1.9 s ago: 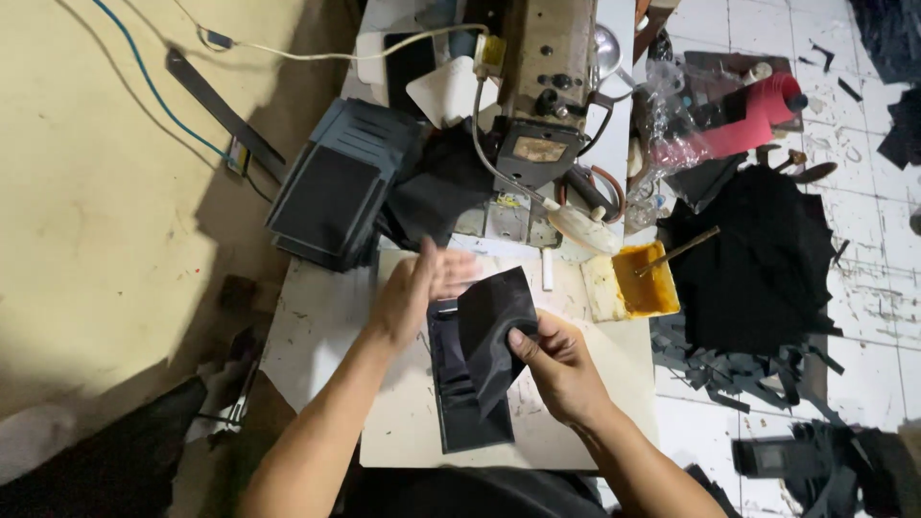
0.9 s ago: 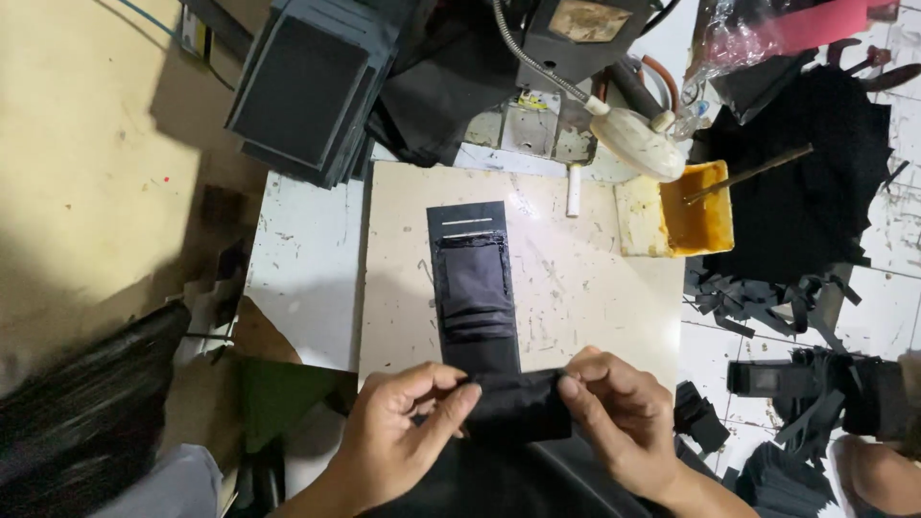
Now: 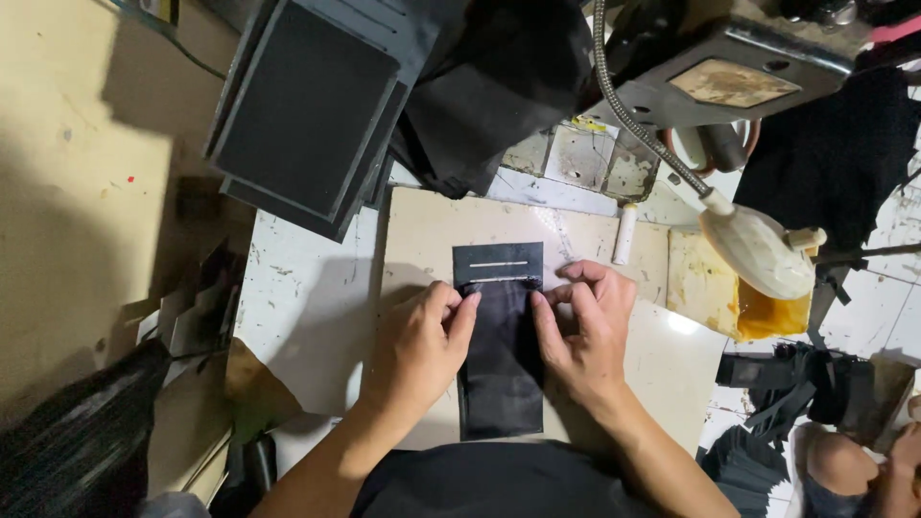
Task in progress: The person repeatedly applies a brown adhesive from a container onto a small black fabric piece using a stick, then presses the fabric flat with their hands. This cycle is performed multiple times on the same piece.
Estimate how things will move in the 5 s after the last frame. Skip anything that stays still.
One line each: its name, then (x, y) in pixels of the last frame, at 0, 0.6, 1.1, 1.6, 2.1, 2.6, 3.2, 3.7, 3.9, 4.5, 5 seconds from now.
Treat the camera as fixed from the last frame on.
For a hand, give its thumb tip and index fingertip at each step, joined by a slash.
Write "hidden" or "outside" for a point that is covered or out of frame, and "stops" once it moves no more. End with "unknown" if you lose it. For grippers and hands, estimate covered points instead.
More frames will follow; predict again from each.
black fabric lining piece: (502, 357) (503, 358) (503, 358) (523, 342) (540, 484) (507, 361) stops
left hand: (476, 299)/(458, 315) (472, 300)/(455, 317) (470, 300)/(451, 320) (490, 348)/(475, 321) (521, 469)/(519, 449) (493, 310)/(468, 321) (500, 300)/(471, 318) (501, 298)/(469, 319) (499, 304)/(471, 320) (484, 303)/(455, 316) (496, 339)/(480, 294)
right hand: (532, 292)/(544, 305) (536, 300)/(546, 301) (541, 296)/(541, 283) (551, 311)/(566, 288) (590, 456)/(632, 436) (542, 308)/(548, 305) (541, 300)/(542, 288) (547, 298)/(543, 289) (562, 300)/(558, 287) (541, 325)/(539, 293) (538, 324)/(540, 295)

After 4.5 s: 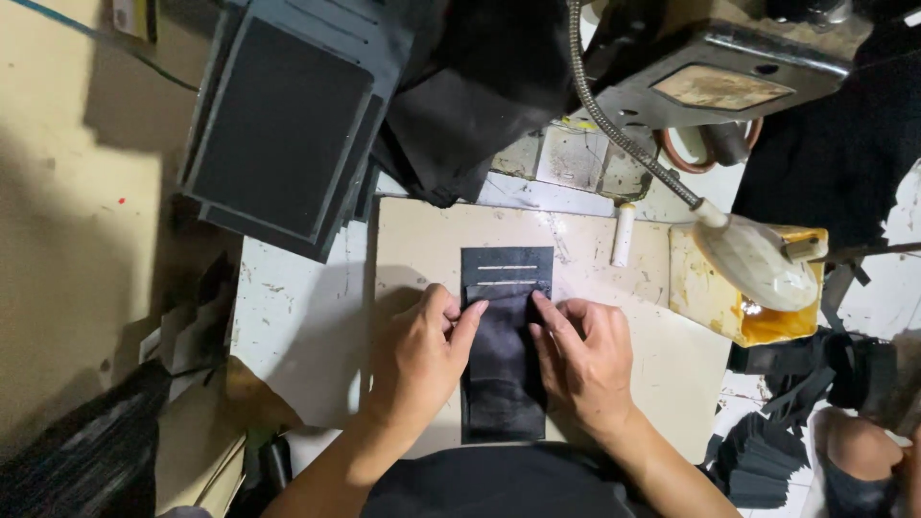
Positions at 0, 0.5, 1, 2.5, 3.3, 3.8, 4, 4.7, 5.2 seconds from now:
black fabric lining piece: (505, 364) (505, 365) (507, 371) (499, 344) (505, 387) stops
left hand: (480, 307)/(451, 321) (493, 343)/(475, 298) (480, 334)/(474, 296) (557, 399)/(544, 340) (482, 389)/(481, 353) (477, 345)/(477, 319) (478, 343)/(476, 317) (501, 342)/(504, 301) (523, 500)/(543, 460)
right hand: (539, 327)/(536, 295) (536, 327)/(537, 298) (484, 286)/(531, 219) (537, 282)/(575, 216) (542, 314)/(558, 273) (504, 334)/(493, 307) (516, 338)/(507, 312) (573, 318)/(556, 307) (556, 331)/(553, 298)

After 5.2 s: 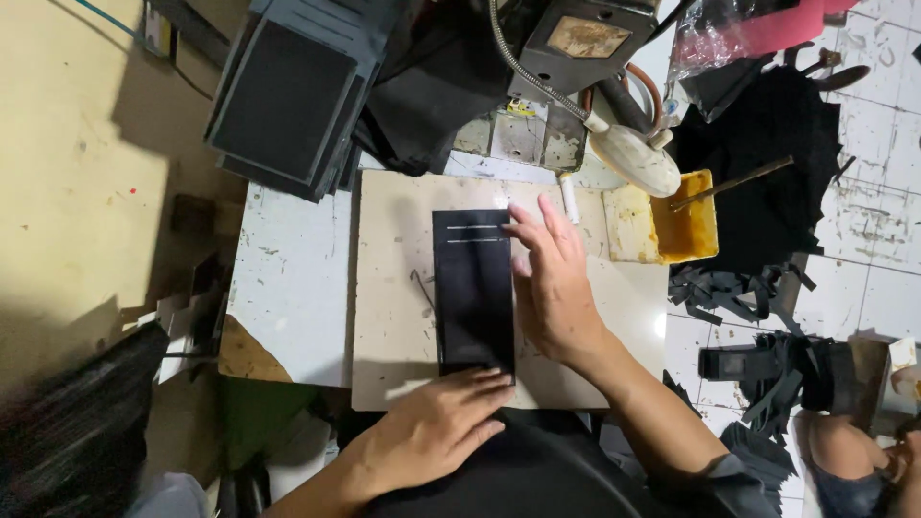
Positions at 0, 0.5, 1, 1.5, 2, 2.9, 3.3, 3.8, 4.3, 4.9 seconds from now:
black fabric lining piece: (475, 308) (466, 319) (494, 318) (503, 326) (484, 326) (389, 298) (395, 304) stops
dark slotted wallet panel: (473, 295) (465, 303) (493, 299) (501, 305) (484, 305) (415, 293) stops
short white glue applicator stick: (568, 197) (568, 197) (568, 197) (568, 197) (571, 206) (617, 232) (681, 219) (661, 217) (677, 235) (627, 300)
left hand: (498, 423)/(514, 387) (427, 266)/(417, 238) (501, 276)/(490, 271) (502, 292)/(497, 291) (474, 302)/(474, 284) (465, 289)/(452, 247) (467, 292)/(462, 252) (452, 289)/(440, 248) (449, 287)/(436, 248) (455, 291)/(445, 252)
right hand: (513, 264)/(506, 230) (478, 306)/(481, 224) (598, 318)/(629, 278) (548, 298)/(555, 267) (571, 278)/(594, 226) (605, 247)/(611, 230) (703, 229)/(707, 215) (685, 220)/(692, 197) (714, 232)/(709, 198) (665, 294)/(671, 312)

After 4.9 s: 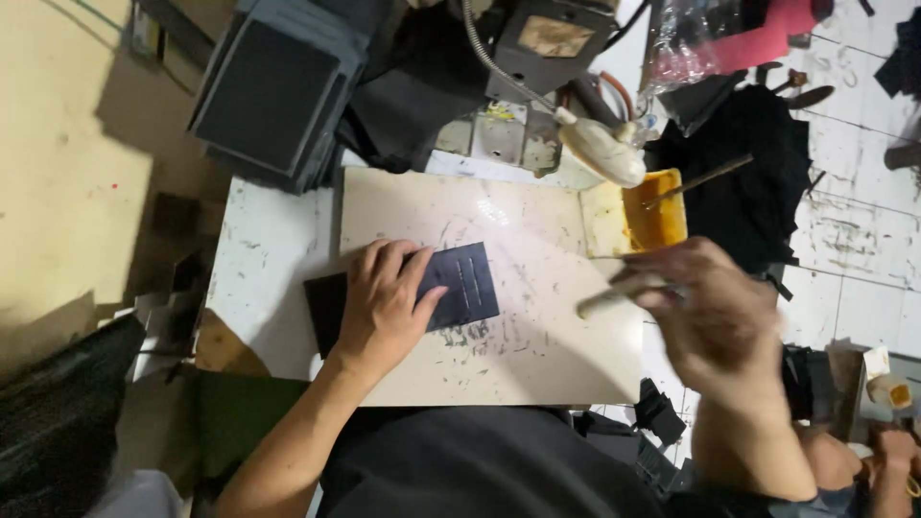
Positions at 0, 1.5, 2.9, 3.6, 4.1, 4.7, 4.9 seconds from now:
black fabric lining piece: (380, 302) (379, 301) (380, 302) (381, 306) (454, 323) (457, 317) (466, 314)
dark slotted wallet panel: (403, 296) (403, 297) (403, 297) (402, 301) (452, 306) (455, 301) (458, 298)
short white glue applicator stick: (607, 298) (474, 270) (479, 302) (675, 248) (666, 221) (650, 287) (550, 262)
left hand: (439, 290)/(430, 251) (442, 292)/(433, 253) (446, 289)/(433, 252) (431, 299)/(426, 262) (444, 271)/(424, 246) (432, 276)/(396, 223) (462, 316)/(454, 273)
right hand: (641, 289)/(647, 305) (480, 264)/(471, 252) (484, 303)/(475, 290) (699, 253)/(702, 234) (674, 216)/(675, 202) (669, 278)/(662, 262) (570, 257)/(566, 241)

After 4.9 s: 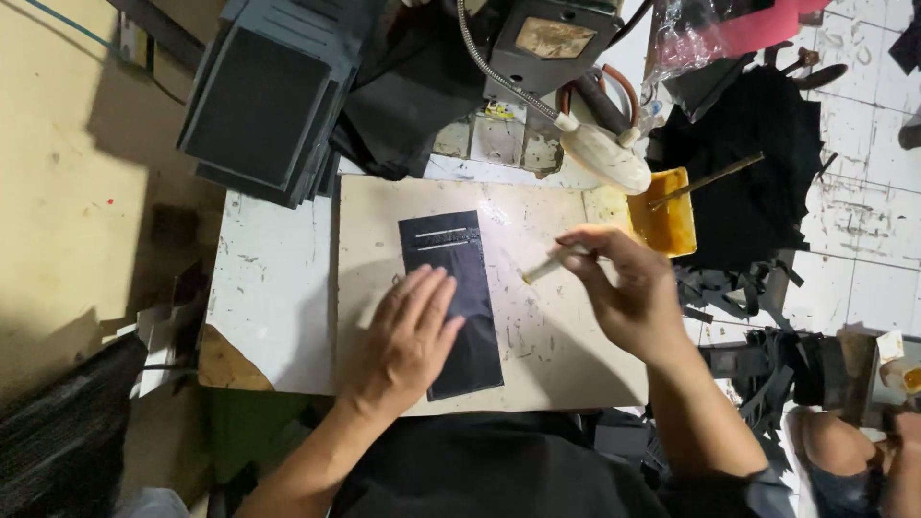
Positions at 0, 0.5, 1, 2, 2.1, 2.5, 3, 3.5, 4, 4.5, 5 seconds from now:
black fabric lining piece: (463, 319) (453, 315) (453, 315) (453, 315) (453, 315) (453, 315) (453, 315) (453, 315) (462, 313) (462, 300) (457, 288)
short white glue applicator stick: (545, 266) (489, 229) (496, 279) (429, 250) (428, 248) (429, 277) (462, 312) (533, 191) stops
left hand: (460, 320)/(450, 279) (469, 352)/(473, 320) (469, 342)/(471, 320) (383, 244)/(393, 200) (382, 244)/(394, 200) (383, 243)/(395, 196) (383, 242)/(391, 197) (401, 243)/(404, 195) (451, 385)/(461, 351) (442, 302)/(437, 303) (424, 266)/(417, 281)
right hand: (565, 259)/(561, 244) (504, 225)/(498, 207) (505, 273)/(500, 260) (439, 243)/(436, 233) (438, 242)/(433, 234) (435, 270)/(430, 262) (478, 311)/(465, 304) (533, 225)/(530, 191) (530, 267)/(532, 239) (495, 307)/(501, 268) (483, 263)/(506, 242)

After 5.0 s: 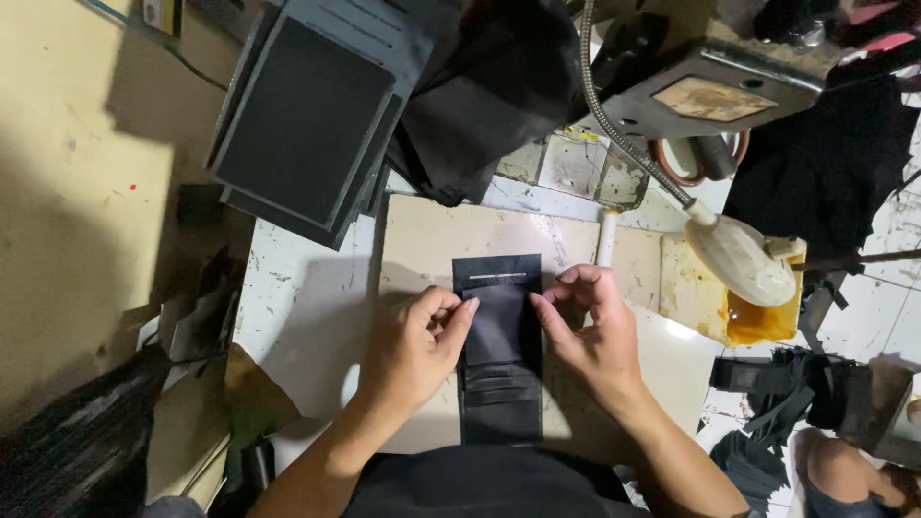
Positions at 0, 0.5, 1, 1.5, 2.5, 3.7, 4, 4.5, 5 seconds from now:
left hand: (469, 305)/(458, 319) (474, 294)/(456, 312) (477, 294)/(456, 313) (477, 296)/(454, 315) (453, 298)/(448, 291) (511, 335)/(516, 280) (519, 328)/(519, 276) (519, 325)/(518, 274) (469, 336)/(461, 285)
right hand: (533, 298)/(564, 280) (528, 291)/(557, 279) (525, 290)/(559, 283) (538, 289)/(534, 287) (487, 325)/(482, 283) (524, 329)/(530, 282) (527, 327)/(534, 282) (528, 323)/(533, 278) (521, 333)/(528, 284)

